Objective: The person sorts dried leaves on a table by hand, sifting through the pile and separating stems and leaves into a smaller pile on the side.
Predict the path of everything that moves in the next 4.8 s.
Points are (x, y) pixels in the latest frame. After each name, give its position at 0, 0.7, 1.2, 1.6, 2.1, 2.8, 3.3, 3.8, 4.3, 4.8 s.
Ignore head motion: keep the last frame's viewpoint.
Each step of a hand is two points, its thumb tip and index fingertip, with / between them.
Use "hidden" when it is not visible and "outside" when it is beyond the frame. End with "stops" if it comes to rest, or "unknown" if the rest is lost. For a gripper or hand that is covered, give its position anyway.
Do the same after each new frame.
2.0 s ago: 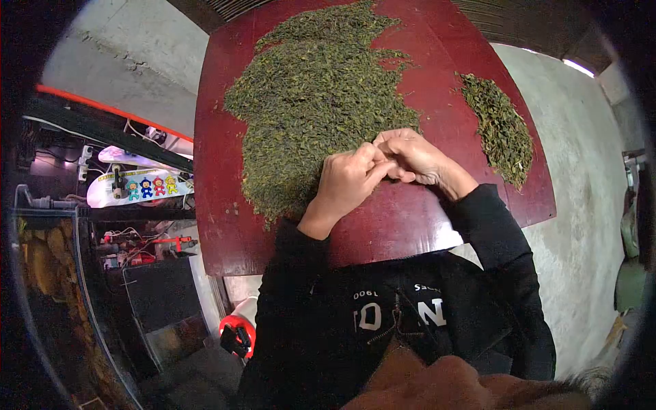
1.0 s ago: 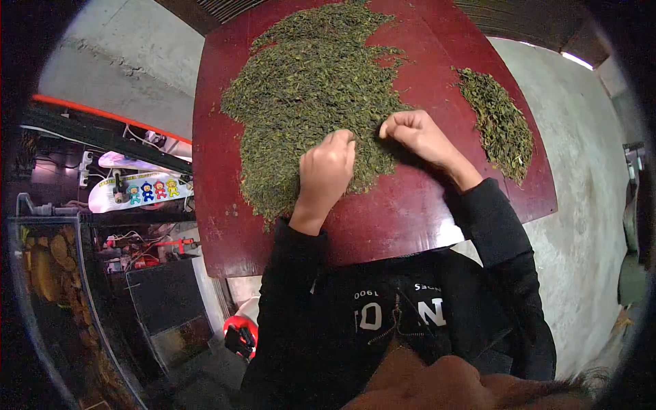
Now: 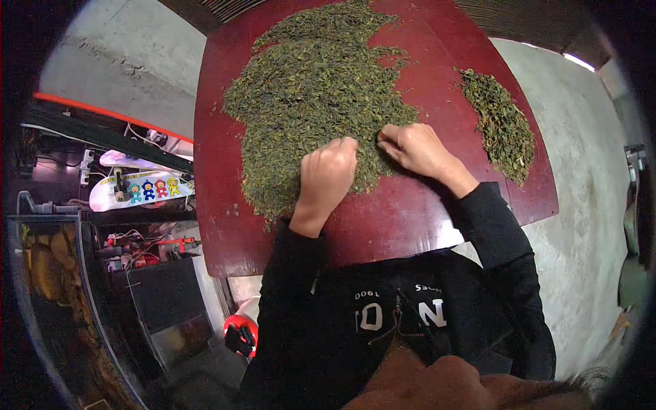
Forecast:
left hand: (350, 154)/(350, 147) (349, 155)/(349, 145) (352, 156)/(347, 154) (359, 172)/(356, 164) (353, 154)/(352, 154) (357, 151)/(359, 141) (368, 157)/(368, 149) (360, 148)/(363, 148) (356, 143)/(359, 143) (350, 137)/(355, 152)
right hand: (388, 146)/(392, 144) (388, 140)/(386, 137) (379, 153)/(382, 151) (387, 137)/(391, 137) (392, 136)/(392, 132) (404, 137)/(404, 134) (393, 150)/(394, 144) (392, 140)/(397, 142) (408, 109)/(411, 117) (406, 117)/(407, 126)

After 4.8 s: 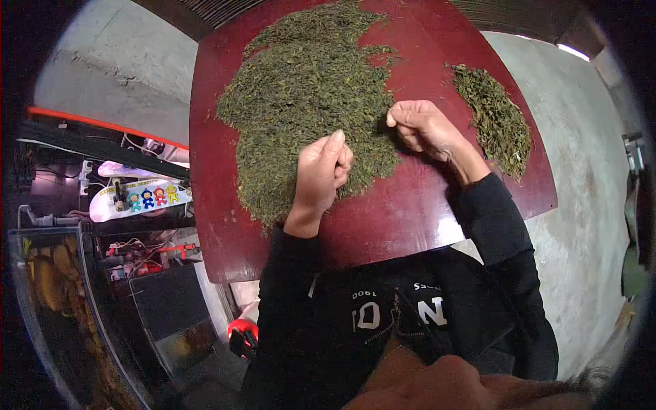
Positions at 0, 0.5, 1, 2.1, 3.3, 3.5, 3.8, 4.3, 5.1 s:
left hand: (340, 139)/(346, 155) (372, 153)/(370, 147) (357, 160)/(357, 152) (365, 156)/(364, 153) (294, 132)/(302, 133) (295, 132)/(304, 131) (297, 132)/(307, 131) (299, 133)/(306, 136) (325, 162)/(316, 157)
right hand: (397, 116)/(399, 126) (395, 137)/(397, 138) (398, 143)/(397, 140) (391, 142)/(395, 142) (356, 164)/(351, 160) (360, 162)/(356, 159) (367, 152)/(369, 149) (373, 148)/(373, 145) (360, 149)/(358, 142)

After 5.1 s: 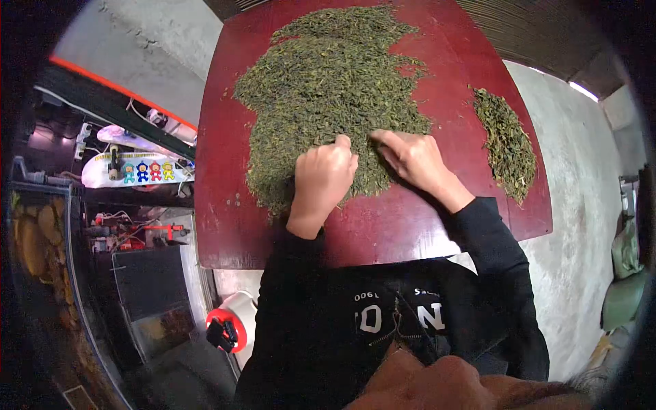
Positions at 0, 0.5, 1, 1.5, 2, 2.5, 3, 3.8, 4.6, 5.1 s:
left hand: (347, 158)/(339, 151) (359, 159)/(358, 150) (360, 149)/(358, 138) (359, 152)/(359, 135) (305, 126)/(300, 124) (329, 150)/(315, 141) (364, 144)/(357, 136) (340, 145)/(335, 136) (338, 133)/(334, 124) (339, 135)/(336, 127)
right hand: (385, 151)/(384, 144) (392, 149)/(391, 145) (407, 140)/(405, 131) (397, 150)/(395, 140) (404, 136)/(407, 136) (401, 138)/(403, 139) (404, 138)/(407, 139) (393, 144)/(386, 135) (400, 140)/(394, 132) (399, 142)/(394, 135)

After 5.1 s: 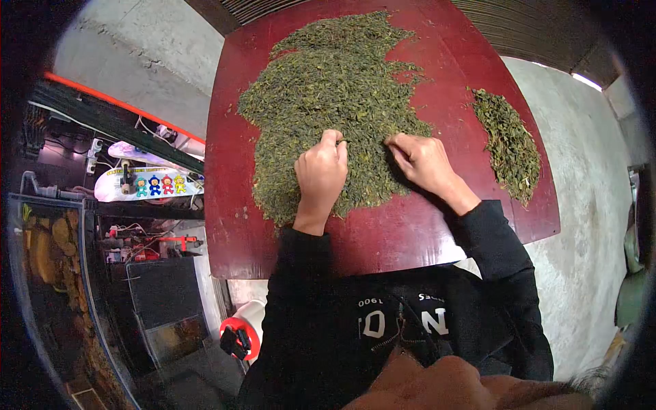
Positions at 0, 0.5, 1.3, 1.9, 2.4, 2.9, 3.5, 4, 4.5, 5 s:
left hand: (338, 147)/(334, 140) (336, 147)/(333, 140) (342, 147)/(341, 140) (341, 147)/(343, 148) (345, 146)/(352, 149) (373, 166)/(376, 157) (369, 167)/(372, 154) (355, 160)/(353, 151) (356, 156)/(355, 148) (366, 154)/(366, 146)
right hand: (397, 151)/(392, 144) (399, 151)/(392, 144) (398, 151)/(391, 144) (395, 152)/(390, 143) (392, 152)/(389, 145) (403, 140)/(402, 141) (426, 131)/(418, 127) (408, 142)/(404, 140) (396, 158)/(396, 152) (397, 150)/(399, 148)

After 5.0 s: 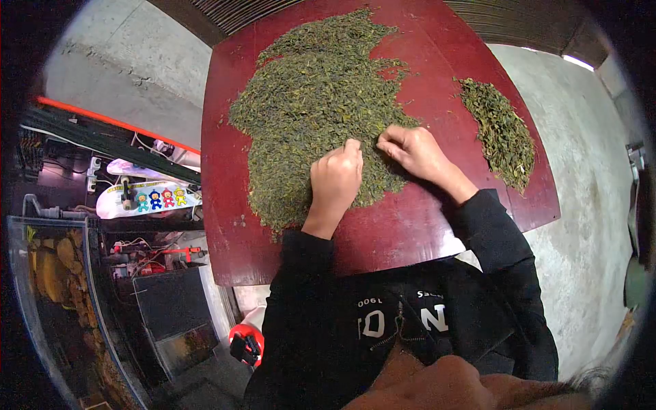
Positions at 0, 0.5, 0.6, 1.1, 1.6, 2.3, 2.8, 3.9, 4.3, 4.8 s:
left hand: (354, 155)/(354, 147) (348, 151)/(346, 153) (344, 148)/(344, 152) (321, 140)/(327, 145) (350, 173)/(351, 171) (377, 187)/(376, 181) (349, 163)/(353, 165) (352, 185)/(348, 172) (347, 172)/(344, 166) (352, 177)/(353, 169)
right hand: (385, 147)/(387, 145) (385, 137)/(389, 147) (386, 136)/(390, 149) (410, 109)/(412, 121) (390, 151)/(398, 154) (398, 157)/(401, 156) (395, 186)/(397, 182) (398, 141)/(401, 147) (407, 121)/(407, 125) (389, 147)/(385, 154)

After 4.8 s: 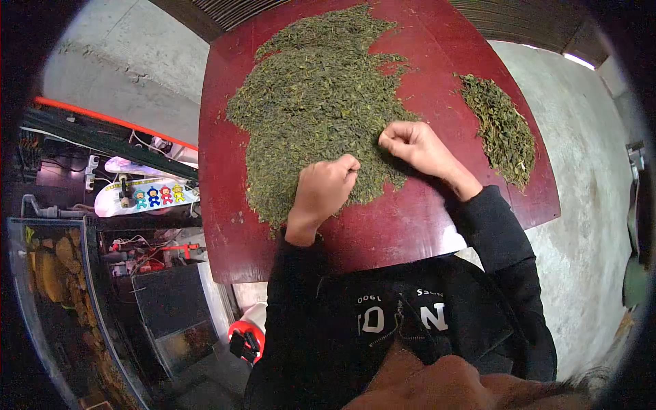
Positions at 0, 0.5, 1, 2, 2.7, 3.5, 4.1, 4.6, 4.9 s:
left hand: (351, 173)/(351, 165) (339, 160)/(339, 148) (346, 157)/(344, 148) (331, 151)/(329, 151) (348, 157)/(346, 148) (350, 159)/(346, 155) (333, 155)/(332, 148) (325, 153)/(324, 145) (323, 143)/(326, 142)
right hand: (388, 142)/(384, 149) (388, 160)/(388, 157) (393, 143)/(399, 144) (385, 150)/(387, 151) (401, 128)/(404, 128) (376, 151)/(374, 153) (372, 158)/(374, 155) (377, 143)/(382, 151) (376, 138)/(381, 148)

